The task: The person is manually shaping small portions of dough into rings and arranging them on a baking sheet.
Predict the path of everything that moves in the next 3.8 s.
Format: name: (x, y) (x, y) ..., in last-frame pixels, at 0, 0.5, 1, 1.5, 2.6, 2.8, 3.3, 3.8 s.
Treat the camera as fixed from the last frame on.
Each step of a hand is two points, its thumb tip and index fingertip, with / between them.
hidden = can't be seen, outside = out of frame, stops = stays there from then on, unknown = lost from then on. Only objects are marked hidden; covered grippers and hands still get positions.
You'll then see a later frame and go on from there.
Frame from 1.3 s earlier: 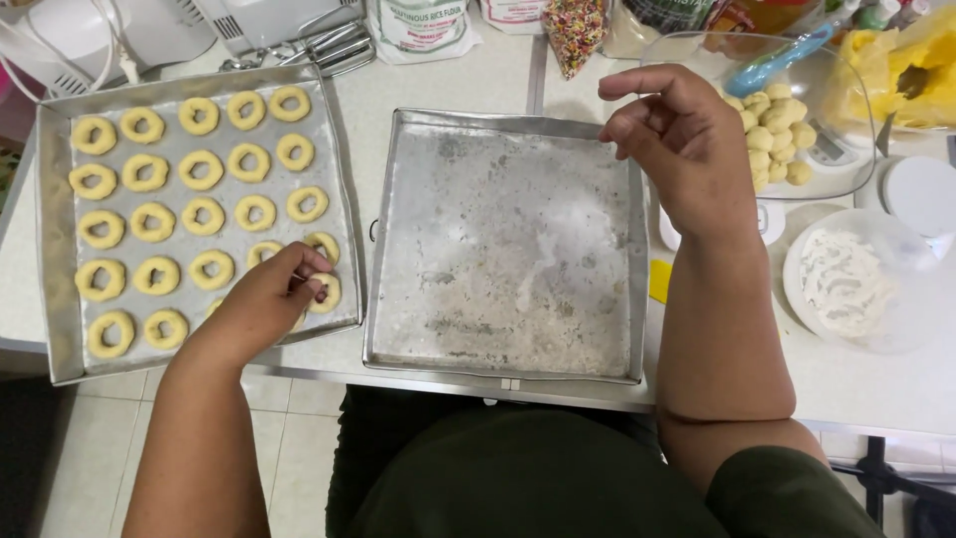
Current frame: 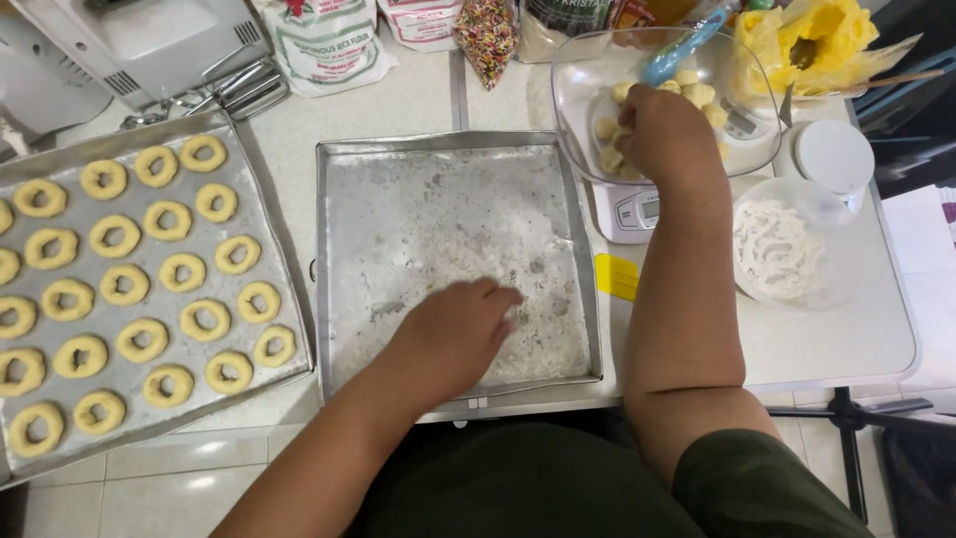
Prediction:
small dough ball: hidden (466, 78) (452, 125) (450, 138) (454, 148) (446, 142) (443, 149) (434, 141)
left hand: (507, 321)/(515, 303) (401, 88)/(417, 79) (431, 122)/(444, 112) (447, 141)/(446, 130) (452, 147)/(454, 138) (453, 149)/(440, 136) (439, 146)/(446, 136) (442, 143)/(435, 132)
right hand: (638, 138)/(628, 131) (472, 90)/(474, 62) (441, 137)/(446, 109) (454, 137)/(451, 118) (462, 136)/(457, 124) (458, 145)/(443, 122) (453, 145)/(447, 134) (449, 144)/(438, 125)

